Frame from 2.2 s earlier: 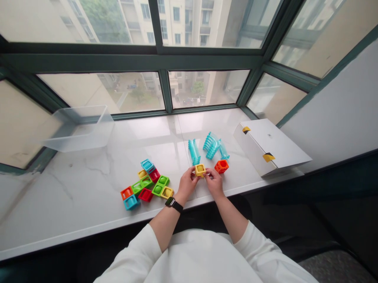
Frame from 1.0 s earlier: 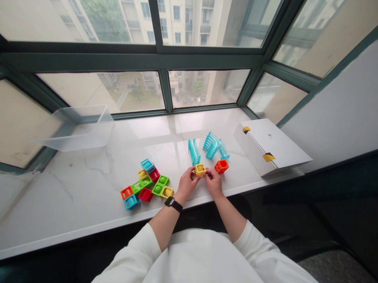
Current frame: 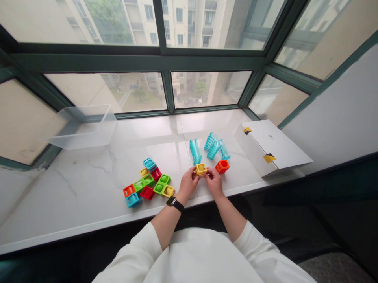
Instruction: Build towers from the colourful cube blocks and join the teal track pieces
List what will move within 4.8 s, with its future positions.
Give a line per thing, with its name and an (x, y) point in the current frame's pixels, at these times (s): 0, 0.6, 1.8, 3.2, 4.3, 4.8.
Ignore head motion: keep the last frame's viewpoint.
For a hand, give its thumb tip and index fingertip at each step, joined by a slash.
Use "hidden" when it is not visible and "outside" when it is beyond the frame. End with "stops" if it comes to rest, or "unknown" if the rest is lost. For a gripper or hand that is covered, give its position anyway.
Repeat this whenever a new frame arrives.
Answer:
yellow cube block: (169, 191) (169, 191) (183, 181) (184, 176) (211, 168) (203, 165)
left hand: (200, 176)/(198, 167) (161, 180)/(164, 174) (163, 182)/(165, 178) (181, 186)/(177, 172) (199, 175)/(197, 167) (199, 176)/(197, 167)
right hand: (204, 173)/(205, 172) (205, 184)/(207, 185) (182, 186)/(183, 174) (186, 185)/(188, 168) (209, 173)/(211, 162) (204, 169)/(204, 159)

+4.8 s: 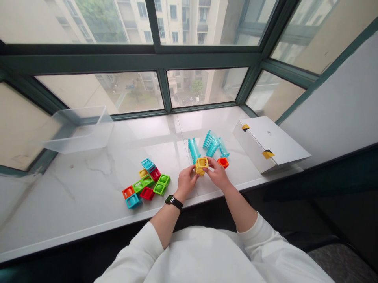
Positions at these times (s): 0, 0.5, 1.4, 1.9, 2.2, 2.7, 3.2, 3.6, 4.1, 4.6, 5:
blue cube block: (150, 167) (150, 167) (150, 167) (150, 167) (150, 167) (150, 167) (150, 167) (149, 165) (148, 166) (159, 168) (164, 172)
left hand: (198, 175)/(197, 166) (198, 175)/(197, 166) (198, 175)/(197, 167) (199, 175)/(197, 166) (199, 175)/(197, 167) (198, 179)/(192, 167) (153, 174)/(146, 165) (152, 171)/(146, 163) (151, 171)/(144, 165) (159, 172)/(158, 165) (157, 170)/(171, 165)
right hand: (203, 167)/(203, 158) (203, 168)/(202, 158) (203, 168)/(202, 159) (203, 168)/(203, 159) (202, 171)/(204, 163) (203, 176)/(206, 169) (204, 185)/(203, 185) (191, 188)/(189, 188) (192, 188)/(189, 188) (191, 186)/(188, 186) (185, 181)/(182, 173)

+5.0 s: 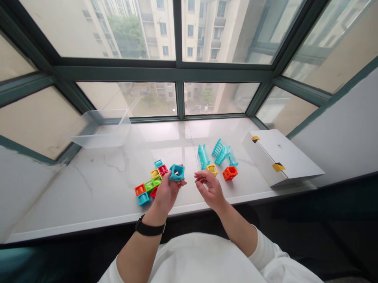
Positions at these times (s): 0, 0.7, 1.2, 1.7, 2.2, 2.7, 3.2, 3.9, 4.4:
blue cube block: (177, 173) (199, 186) (216, 194) (234, 188) stops
left hand: (171, 170)/(183, 167) (194, 180)/(202, 180) (177, 177)/(177, 177) (168, 176)/(163, 169) (168, 176)/(164, 169) (168, 176)/(164, 169) (168, 176)/(164, 169) (152, 176)/(153, 170) (174, 190)/(171, 185)
right hand: (197, 183)/(194, 175) (199, 194)/(198, 191) (219, 203)/(220, 197) (235, 193)/(237, 187) (233, 191)/(236, 188) (231, 192)/(233, 189) (234, 193)/(235, 189) (189, 200)/(185, 195) (181, 190)/(174, 184)

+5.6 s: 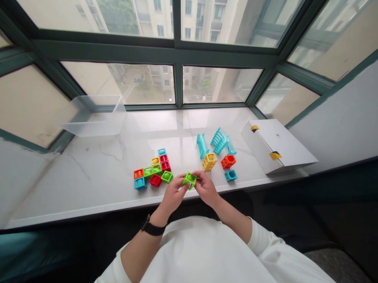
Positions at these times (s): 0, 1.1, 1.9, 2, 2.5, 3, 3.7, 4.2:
green cube block: (190, 181) (186, 176) (198, 177) (202, 178) (211, 179) stops
left hand: (190, 183)/(192, 183) (190, 181)/(182, 170) (198, 183)/(193, 174) (202, 185)/(197, 175) (208, 185)/(207, 176) (207, 185)/(207, 176) (207, 181)/(204, 169) (207, 178)/(206, 168)
right hand: (192, 182)/(192, 176) (193, 180)/(193, 177) (202, 181)/(202, 180) (205, 182)/(205, 182) (216, 183)/(214, 182) (215, 184)/(214, 183) (218, 179)/(218, 169) (210, 170)/(209, 163)

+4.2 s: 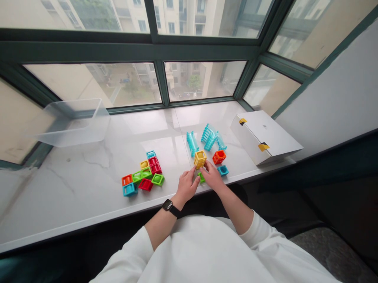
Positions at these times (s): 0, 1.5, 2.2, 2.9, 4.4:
green cube block: (158, 180) (160, 181) (171, 175) (178, 169) (205, 175)
left hand: (199, 177)/(197, 166) (153, 175)/(156, 168) (162, 175)/(165, 169) (173, 177)/(169, 163) (203, 183)/(199, 170)
right hand: (201, 168)/(201, 161) (163, 189)/(158, 180) (171, 182)/(171, 167) (179, 177)/(179, 162) (210, 178)/(209, 179)

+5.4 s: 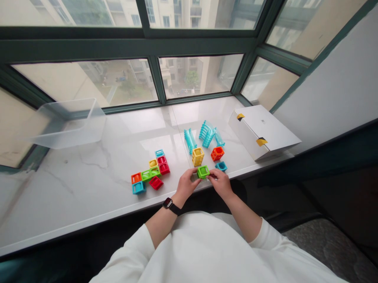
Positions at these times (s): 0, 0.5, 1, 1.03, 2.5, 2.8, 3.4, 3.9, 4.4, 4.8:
red cube block: (156, 183) (156, 183) (156, 183) (156, 183) hidden (155, 188) (162, 170) (162, 176) (168, 173) (215, 155)
left hand: (201, 179)/(199, 170) (201, 179)/(199, 171) (200, 179)/(199, 171) (201, 180)/(198, 170) (156, 173)/(161, 167) (156, 173)/(161, 167) (151, 173)/(154, 165) (161, 175)/(156, 170) (161, 176)/(159, 168) (160, 167)/(160, 164)
right hand: (208, 176)/(207, 176) (207, 176)/(206, 176) (207, 177)/(207, 175) (207, 178)/(207, 174) (153, 186)/(155, 185) (155, 190)/(158, 189) (168, 176)/(168, 173) (170, 181)/(169, 175) (171, 182)/(171, 175) (217, 163)/(218, 157)

